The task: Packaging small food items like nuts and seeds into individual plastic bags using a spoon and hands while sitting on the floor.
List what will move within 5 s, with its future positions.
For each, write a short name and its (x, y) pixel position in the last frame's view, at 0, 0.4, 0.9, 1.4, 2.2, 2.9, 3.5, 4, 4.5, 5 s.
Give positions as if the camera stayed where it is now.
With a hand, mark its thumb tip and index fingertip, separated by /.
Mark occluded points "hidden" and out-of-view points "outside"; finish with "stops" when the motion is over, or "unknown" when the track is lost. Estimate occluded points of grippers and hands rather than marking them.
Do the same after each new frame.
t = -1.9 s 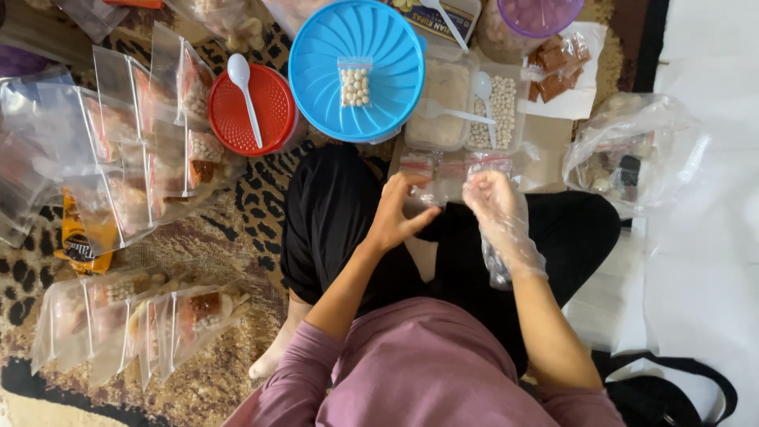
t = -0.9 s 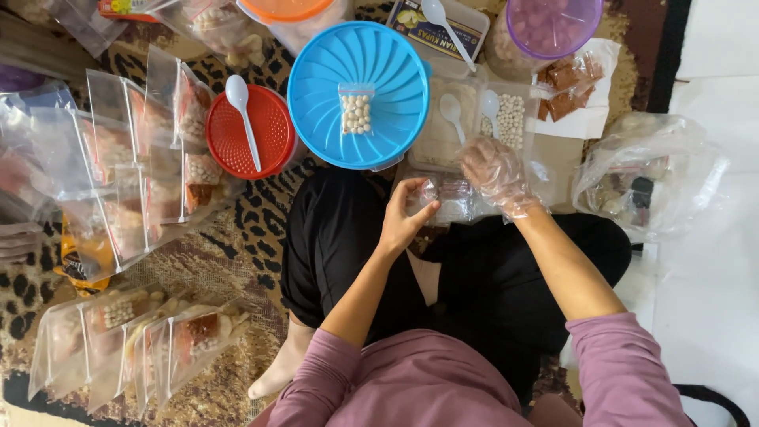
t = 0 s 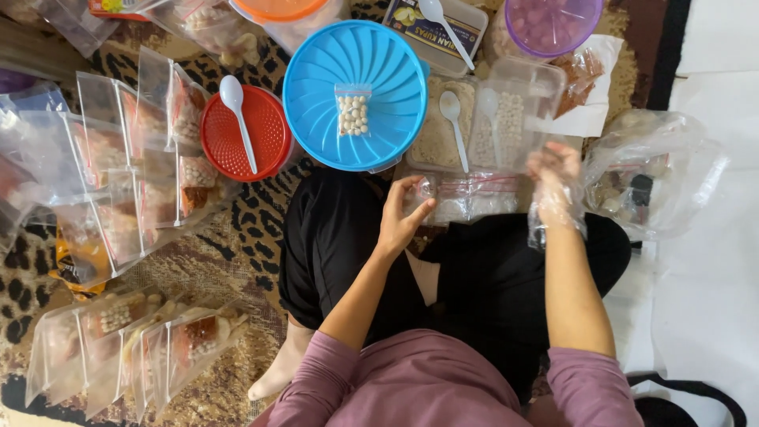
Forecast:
white plastic spoon: (455, 125) (455, 125) (455, 125) (455, 125) (455, 125) (449, 108) (453, 148) (470, 146) (480, 145) (487, 160)
small clear zip bag: (419, 193) (415, 192) (436, 230) (443, 259) (385, 196) (398, 185) (401, 185) (400, 187) (415, 180) (436, 175)
clear rectangular container lid: (522, 114) (507, 121) stops
left hand: (436, 200)/(420, 177) (428, 201)/(413, 172) (452, 255)/(443, 213) (457, 279)/(449, 241) (390, 201)/(385, 178) (406, 194)/(400, 170) (407, 194)/(403, 170) (409, 193)/(401, 168) (430, 189)/(416, 160) (455, 180)/(439, 149)
right hand: (531, 161)/(551, 144) (528, 163)/(545, 156) (449, 235)/(460, 226) (457, 254)/(472, 258) (464, 185)/(475, 171) (461, 113)/(456, 116) (445, 181)/(438, 167) (495, 138)/(484, 139) (524, 141)/(505, 141) (524, 137)/(506, 148)

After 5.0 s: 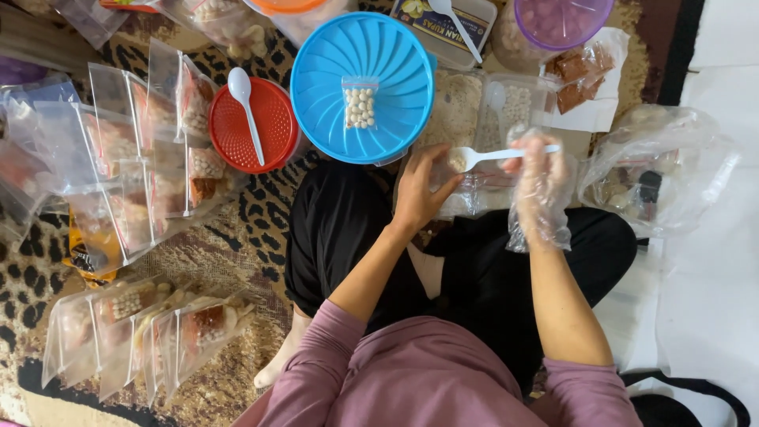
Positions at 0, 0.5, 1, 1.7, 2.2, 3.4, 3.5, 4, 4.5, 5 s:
white plastic spoon: (496, 155) (471, 168) (491, 145) (494, 142) (492, 135) (473, 136) (477, 135) (507, 131) (471, 145) (480, 132)
small clear zip bag: (444, 170) (449, 167) (419, 184) (425, 174) (446, 157) (421, 174) (422, 173) (440, 156) (443, 156) (419, 175)
left hand: (462, 175)/(448, 144) (466, 173)/(448, 141) (432, 189)/(418, 161) (442, 175)/(425, 148) (462, 160)/(440, 132) (435, 180)/(416, 154) (436, 179)/(416, 153) (454, 165)/(435, 136) (461, 162)/(442, 131) (434, 181)/(418, 155)
right hand: (533, 133)/(514, 144) (477, 176)/(475, 176) (524, 137)/(513, 138) (545, 134)/(523, 135) (530, 109)/(514, 119) (501, 123)/(488, 129) (510, 121)/(496, 128) (564, 117)/(539, 124) (486, 136)/(477, 141) (511, 125)/(503, 124)

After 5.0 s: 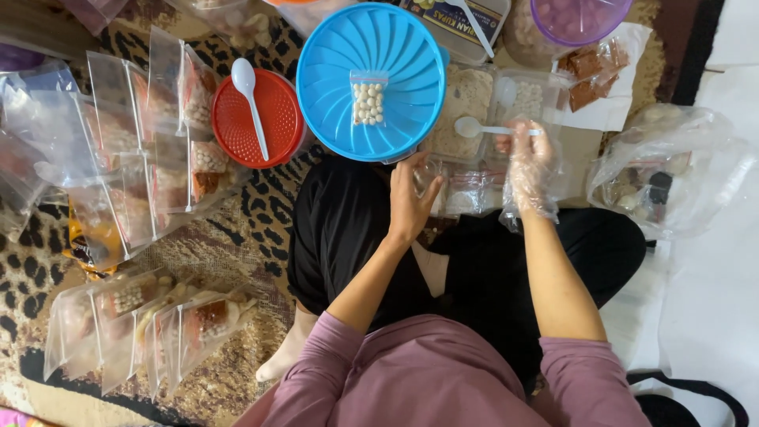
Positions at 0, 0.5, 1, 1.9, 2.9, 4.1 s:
white plastic spoon: (490, 129) (484, 134) (510, 136) (478, 133) (500, 141) (502, 140)
small clear zip bag: (426, 173) (427, 172) (448, 157) (424, 170) (442, 160) (434, 165)
left hand: (441, 179)/(425, 152) (445, 177)/(427, 151) (462, 163)/(445, 134) (440, 172)/(420, 146) (457, 161)/(438, 130) (449, 171)/(432, 142)
right hand: (522, 122)/(513, 121) (529, 125)/(510, 127) (560, 114)/(538, 122) (504, 130)/(497, 130) (540, 125)/(521, 130) (557, 129)/(528, 131)

